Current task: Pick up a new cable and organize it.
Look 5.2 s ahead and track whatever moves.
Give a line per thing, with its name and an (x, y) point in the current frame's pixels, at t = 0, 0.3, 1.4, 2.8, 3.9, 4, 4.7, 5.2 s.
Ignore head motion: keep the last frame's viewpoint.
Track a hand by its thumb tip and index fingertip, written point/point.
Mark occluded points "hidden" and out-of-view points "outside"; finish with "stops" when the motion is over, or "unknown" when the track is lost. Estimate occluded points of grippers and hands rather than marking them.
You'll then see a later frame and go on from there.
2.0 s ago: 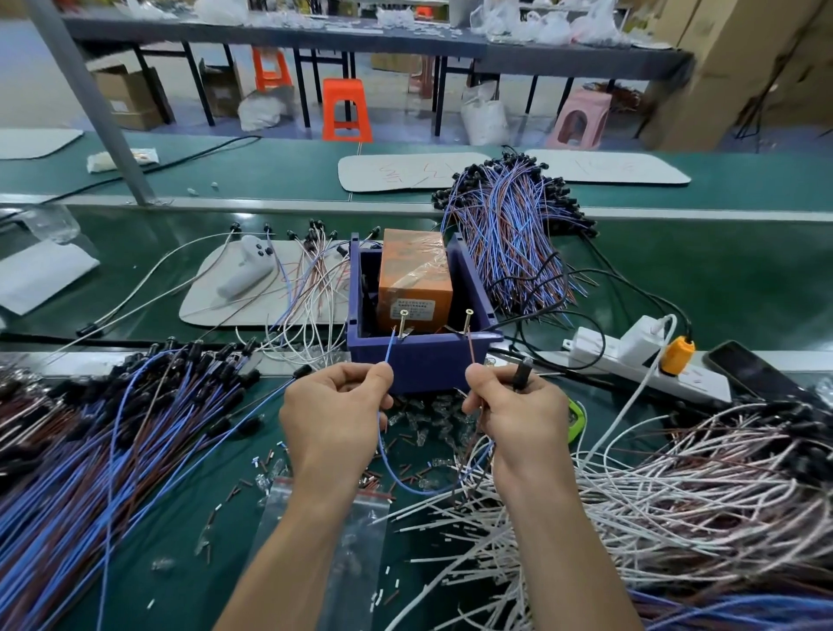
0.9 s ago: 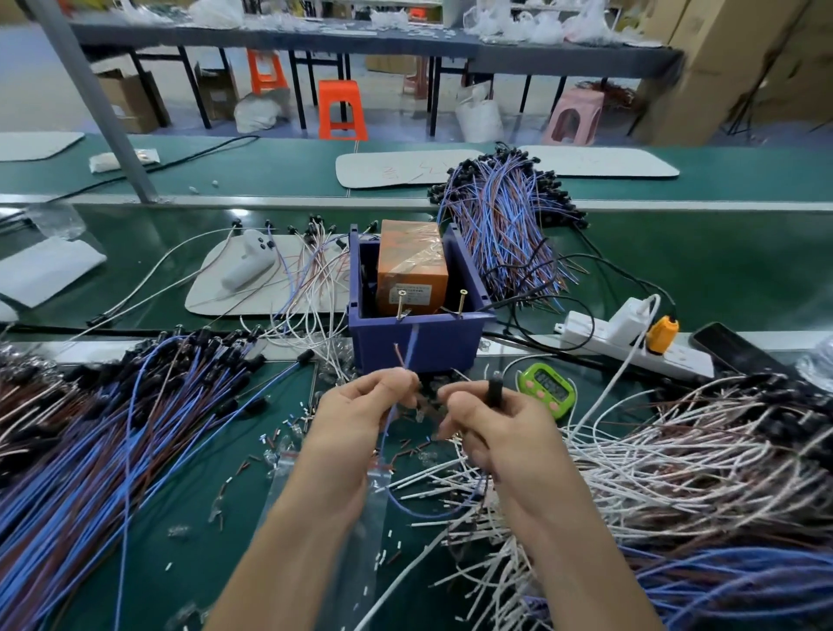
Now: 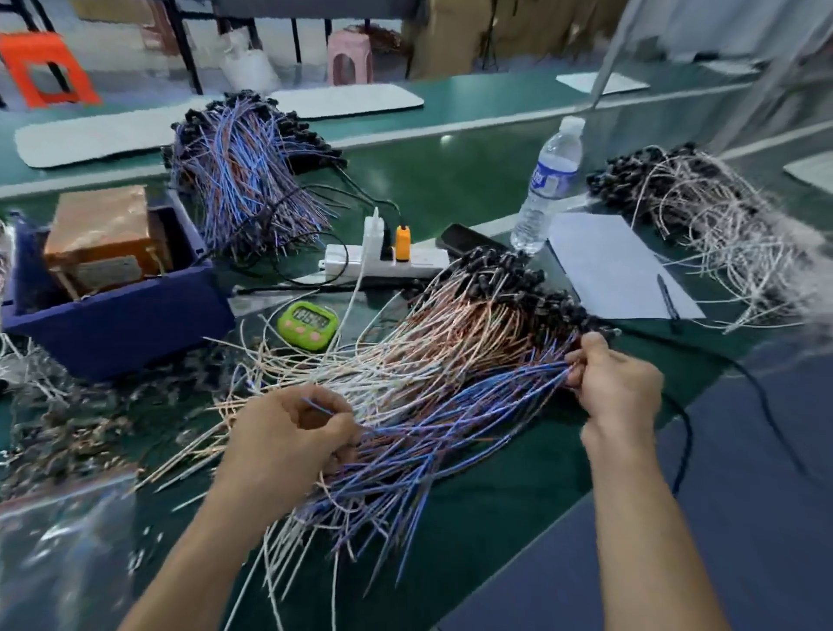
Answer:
blue and brown cable with black socket: hidden hidden hidden outside (46, 431) (74, 447) outside (26, 603)
left hand: (346, 425)/(354, 427) (371, 426)/(380, 407) (30, 424)/(73, 427) outside outside outside outside outside
right hand: (585, 337)/(562, 359) (569, 337)/(563, 360) (135, 433)/(140, 463) outside (180, 319)/(151, 324) (185, 319)/(163, 322) outside (19, 464)/outside

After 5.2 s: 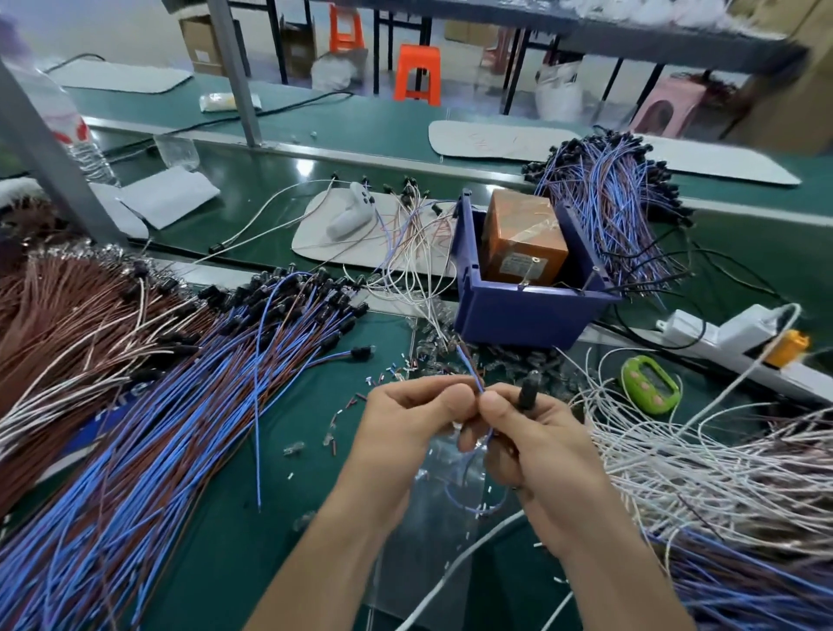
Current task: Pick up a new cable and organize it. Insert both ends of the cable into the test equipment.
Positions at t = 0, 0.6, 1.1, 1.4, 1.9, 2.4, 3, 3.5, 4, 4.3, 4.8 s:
blue and brown cable with black socket: (471, 507) (511, 462) (528, 437) (532, 431) (534, 432) (532, 430) (532, 429) (534, 429) (551, 472) (534, 490) (525, 501)
left hand: (486, 401)/(479, 386) (436, 329)/(446, 329) (496, 315)/(501, 327) (511, 310)/(520, 324) (517, 315)/(526, 324) (521, 312)/(527, 309) (520, 313)/(527, 309) (527, 313)/(535, 307) (534, 360)/(550, 360) (476, 388)/(460, 405) (539, 383)/(504, 428)
right hand: (481, 397)/(465, 411) (584, 365)/(561, 377) (598, 336)/(577, 350) (598, 331)/(576, 345) (598, 330)/(579, 344) (577, 325)/(565, 341) (583, 324)/(568, 338) (580, 321)/(565, 336) (549, 375)/(552, 403) (540, 397)/(541, 412) (526, 422)/(531, 457)

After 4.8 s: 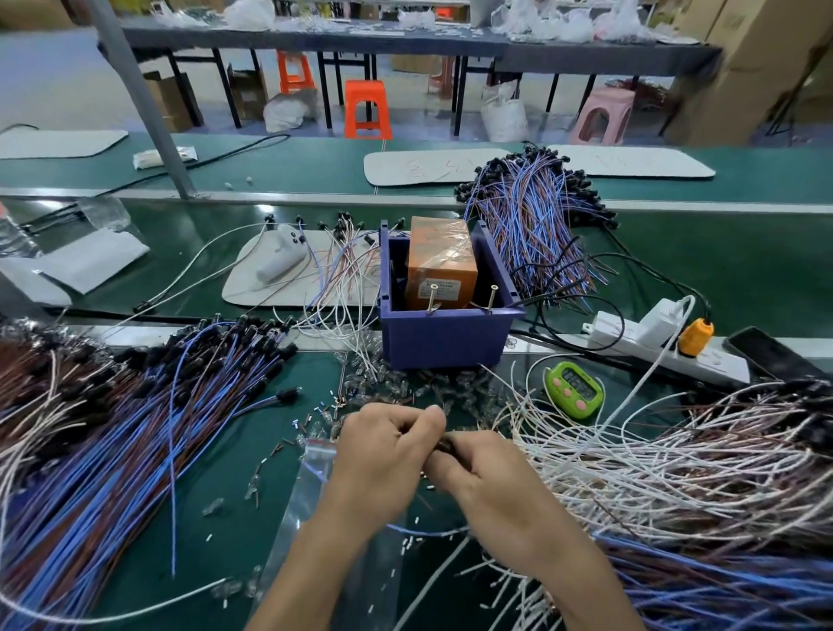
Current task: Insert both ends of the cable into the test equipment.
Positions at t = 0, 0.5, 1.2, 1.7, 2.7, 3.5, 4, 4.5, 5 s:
blue and brown cable with black socket: (429, 532) (417, 559) (434, 568) (430, 579) (440, 573) (434, 551) (436, 548) (431, 536) (433, 530)
small clear light bulb: hidden hidden hidden hidden hidden hidden hidden (413, 397) (428, 411)
left hand: (440, 409)/(413, 458) (445, 412)/(404, 457) (432, 410)/(420, 444) (427, 402)/(396, 445) (397, 370)/(377, 424) (352, 369)/(354, 354) (347, 369)/(345, 360) (418, 410)/(410, 396) (434, 415)/(432, 400)
right hand: (423, 451)/(437, 485) (425, 459)/(464, 500) (411, 448)/(441, 485) (411, 442)/(419, 481) (440, 440)/(446, 469) (399, 424)/(403, 446) (401, 423)/(402, 446) (414, 435)/(410, 425) (417, 425)/(413, 407)

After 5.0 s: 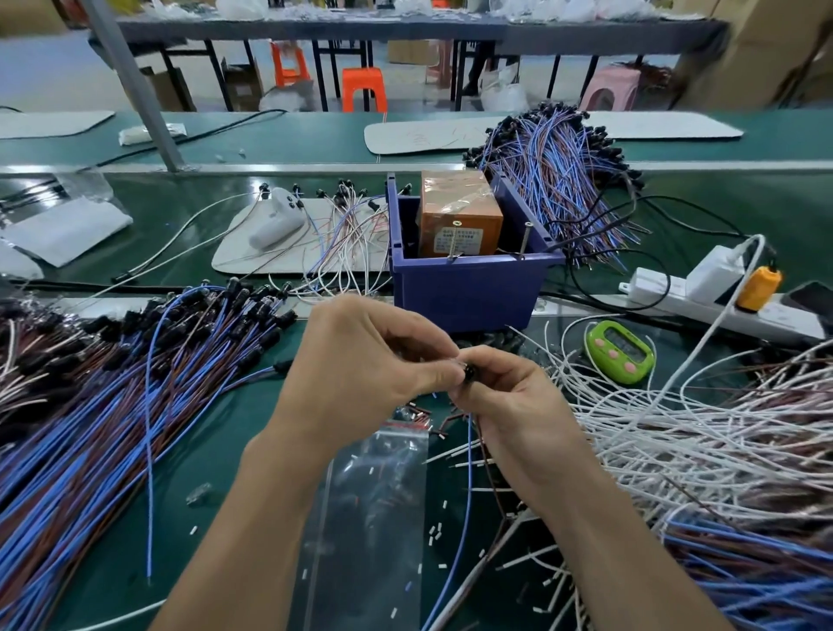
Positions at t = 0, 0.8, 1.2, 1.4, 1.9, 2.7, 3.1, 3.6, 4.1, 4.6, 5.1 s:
blue and brown cable with black socket: (467, 514) (474, 511) (476, 517) (475, 525) (479, 530) (446, 520) (498, 491) (536, 384) (475, 395) (457, 345) (469, 450)
small clear light bulb: (458, 367) (468, 363) (459, 371) (455, 374) (443, 383) (590, 292) (553, 318) (507, 351) (462, 384) (534, 362) (520, 370)
left hand: (464, 373)/(463, 351) (473, 375)/(469, 347) (470, 389)/(470, 358) (477, 393)/(462, 362) (451, 392)/(443, 382) (515, 409)/(524, 367) (525, 442)/(538, 407) (473, 398)/(498, 392) (458, 395)/(476, 398) (432, 329)/(420, 310) (472, 337)/(475, 339)
right hand: (441, 390)/(436, 368) (452, 377)/(447, 344) (450, 388)/(443, 357) (445, 388)/(439, 358) (438, 394)/(431, 367) (550, 310)/(546, 309) (653, 291)/(644, 293) (656, 303)/(656, 305) (457, 409)/(436, 358) (478, 375)/(479, 397) (461, 377)/(455, 385)

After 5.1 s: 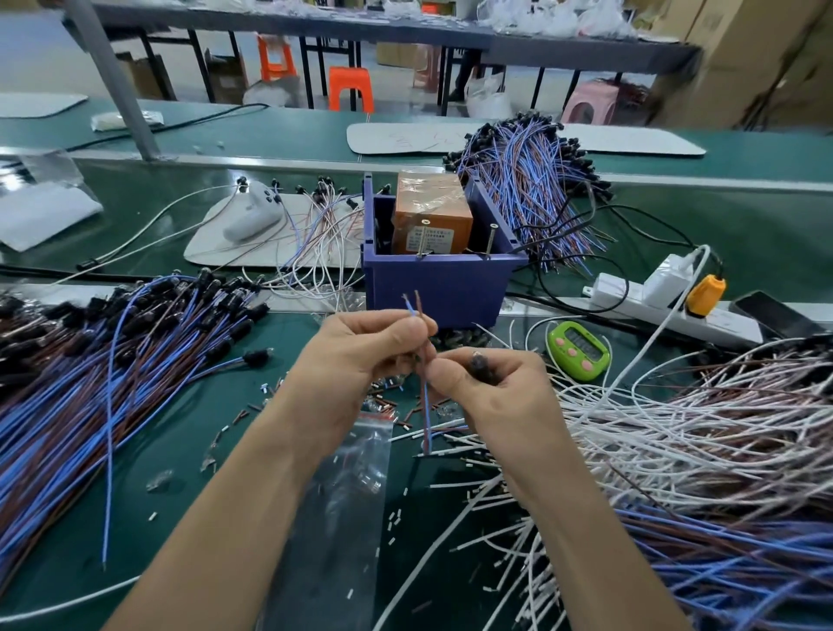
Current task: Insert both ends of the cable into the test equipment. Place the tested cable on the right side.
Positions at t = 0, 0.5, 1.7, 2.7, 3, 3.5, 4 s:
blue and brown cable with black socket: (427, 436) (417, 456) (423, 400) (434, 396) (434, 398) (440, 389) (435, 343)
small clear light bulb: (478, 362) (504, 341) (547, 298) (546, 291) (546, 290) (525, 274) hidden
left hand: (433, 329)/(437, 332) (462, 335)/(461, 329) (384, 262)/(392, 273) (405, 262)/(413, 272) (405, 263)/(416, 273) (457, 262)/(462, 266) (279, 310)/(286, 323)
right hand: (423, 367)/(416, 375) (445, 353)/(432, 354) (500, 294)/(481, 306) (496, 286)/(478, 301) (490, 290)/(478, 299) (449, 278)/(443, 300) (646, 298)/(619, 305)

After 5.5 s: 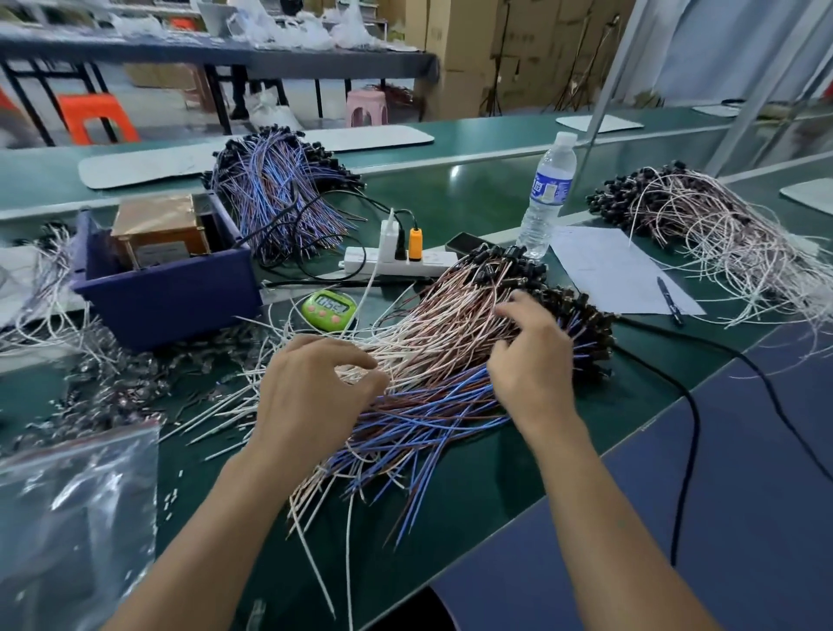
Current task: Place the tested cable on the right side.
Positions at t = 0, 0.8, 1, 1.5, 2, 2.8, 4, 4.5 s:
blue and brown cable with black socket: hidden hidden hidden hidden hidden outside (107, 411) (129, 513)
left hand: (385, 368)/(374, 361) outside outside outside outside outside (15, 421)/(8, 423) (19, 405)/(39, 418)
right hand: (511, 350)/(496, 305) (17, 462)/outside outside outside outside outside (171, 341)/(188, 364) (108, 397)/(90, 410)

